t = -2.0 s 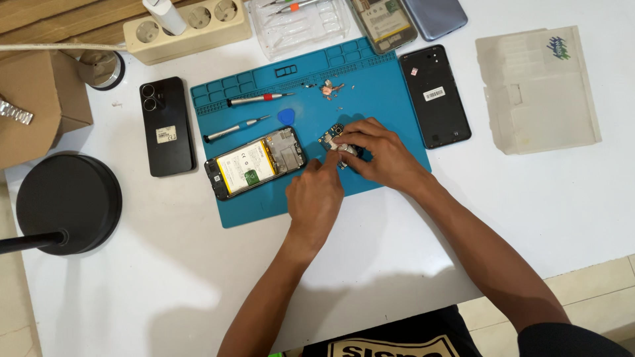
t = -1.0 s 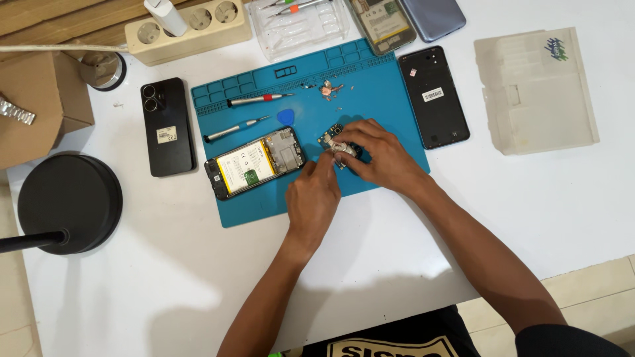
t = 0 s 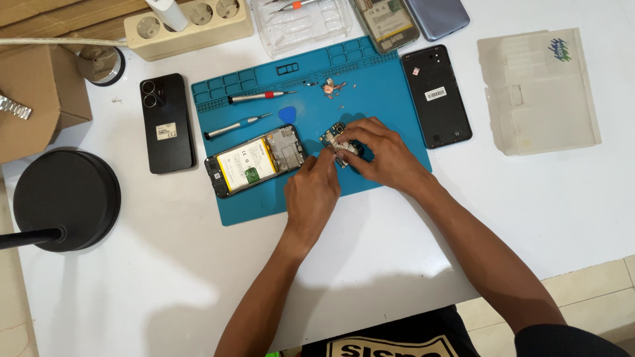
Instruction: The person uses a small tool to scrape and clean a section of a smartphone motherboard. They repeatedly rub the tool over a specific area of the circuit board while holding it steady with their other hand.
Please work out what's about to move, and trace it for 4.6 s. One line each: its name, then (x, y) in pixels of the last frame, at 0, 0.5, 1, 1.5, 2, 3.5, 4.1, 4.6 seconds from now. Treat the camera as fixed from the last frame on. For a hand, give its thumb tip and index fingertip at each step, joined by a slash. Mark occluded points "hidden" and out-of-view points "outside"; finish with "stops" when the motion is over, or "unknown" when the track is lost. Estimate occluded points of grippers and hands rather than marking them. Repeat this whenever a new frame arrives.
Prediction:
right hand: (341, 158)/(340, 141) (340, 158)/(340, 143) (342, 152)/(340, 142) (340, 146)/(343, 140) (346, 142)/(345, 138) (349, 79)/(339, 76) (339, 162)/(343, 119) (342, 163)/(337, 127)

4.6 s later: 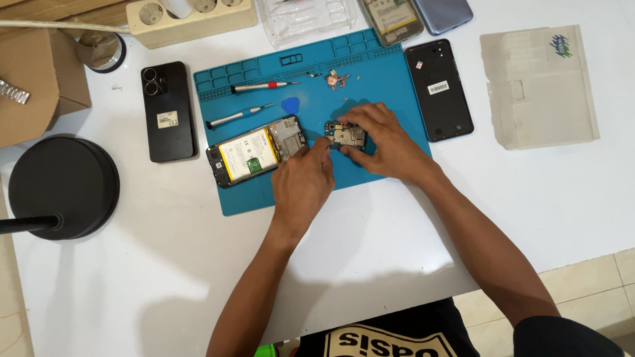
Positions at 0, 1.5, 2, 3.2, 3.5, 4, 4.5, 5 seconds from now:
right hand: (342, 156)/(338, 120) (335, 161)/(335, 133) (335, 164)/(334, 136) (335, 163)/(335, 134) (336, 163)/(335, 134) (336, 163)/(336, 133) (338, 163)/(339, 130) (342, 169)/(339, 126)

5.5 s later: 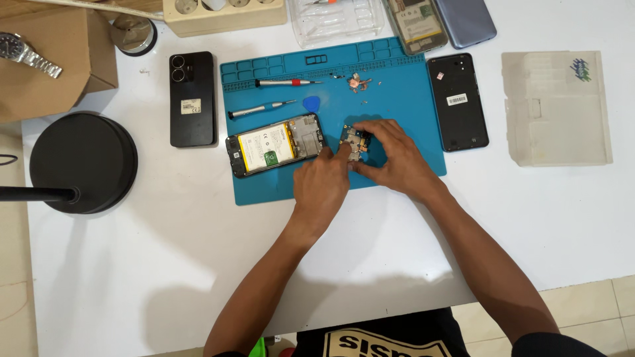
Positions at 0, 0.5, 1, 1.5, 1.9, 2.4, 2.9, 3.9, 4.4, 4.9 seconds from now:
smartphone motherboard: (354, 145) (355, 145) (352, 145) (350, 147) (349, 146) (343, 136) stops
right hand: (352, 171)/(356, 128) (350, 173)/(355, 126) (350, 172)/(357, 137) (354, 176)/(353, 138) (365, 166)/(350, 128) (349, 163)/(357, 133) (348, 154)/(351, 135) stops

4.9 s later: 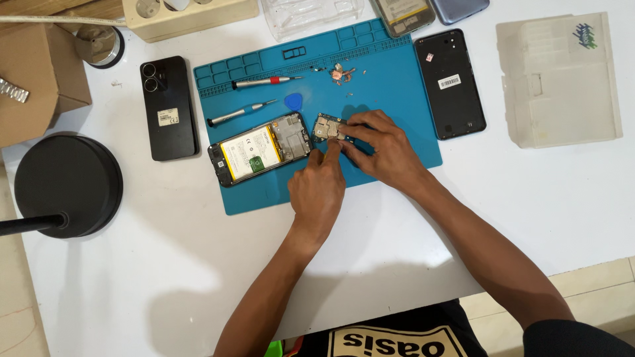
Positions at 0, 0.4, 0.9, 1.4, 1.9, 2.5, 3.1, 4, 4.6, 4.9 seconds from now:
left hand: (332, 158)/(331, 139) (333, 151)/(332, 141) (330, 154)/(330, 138) (332, 151)/(331, 137) (332, 149)/(330, 140) (327, 153)/(333, 140) (331, 147)/(333, 141) (331, 146)/(332, 137) (323, 148)/(324, 146) (325, 147)/(324, 145)

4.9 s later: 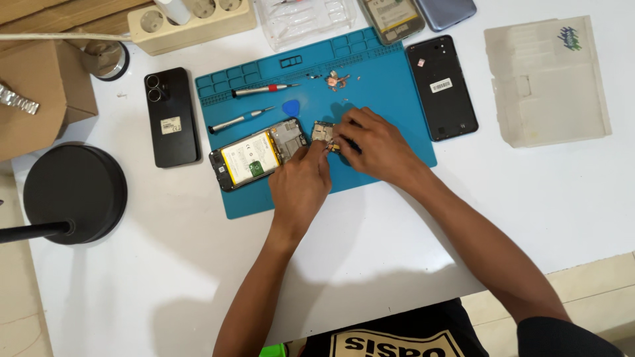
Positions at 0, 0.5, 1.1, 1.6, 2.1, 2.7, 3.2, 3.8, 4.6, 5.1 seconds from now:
small yellow-banded screwdriver: hidden hidden hidden hidden hidden hidden (308, 137) (302, 138) (297, 140) (295, 138)
left hand: (323, 152)/(322, 150) (325, 152)/(323, 152) (329, 154)/(328, 147) (330, 152)/(328, 150) (329, 152)/(327, 149) (329, 155)/(330, 142) (314, 134)/(312, 124) (310, 132)/(305, 125) stops
right hand: (340, 145)/(339, 137) (350, 108)/(351, 107) (347, 137)/(343, 128) (339, 149)/(346, 135) (354, 99)/(367, 103) (349, 144)/(346, 130) (348, 105)/(356, 108) (343, 159)/(327, 126) (346, 140)/(344, 99) (337, 93)/(342, 85)

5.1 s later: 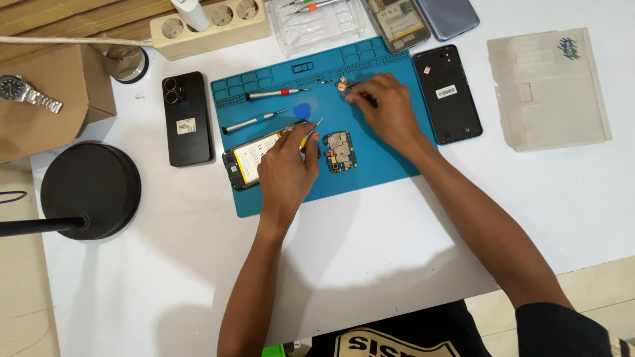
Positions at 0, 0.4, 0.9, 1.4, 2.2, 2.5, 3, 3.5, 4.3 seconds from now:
small yellow-banded screwdriver: (305, 141) (306, 141) (325, 153) (333, 154) (330, 154) (329, 153) (316, 145) (328, 151) (340, 154)
left hand: (315, 135)/(311, 128) (317, 135)/(313, 128) (343, 160)/(324, 158) (350, 163)/(335, 146) (353, 166)/(332, 144) (347, 159)/(336, 143) (330, 141)/(321, 133) (332, 153)/(329, 152) (337, 157)/(339, 149)
right hand: (345, 99)/(350, 91) (356, 100)/(366, 90) (379, 104)/(383, 101) (370, 112)/(378, 106) (354, 74)/(354, 72) (348, 90)/(354, 90) (364, 166)/(340, 121) (353, 161)/(344, 129) (346, 165)/(347, 129)

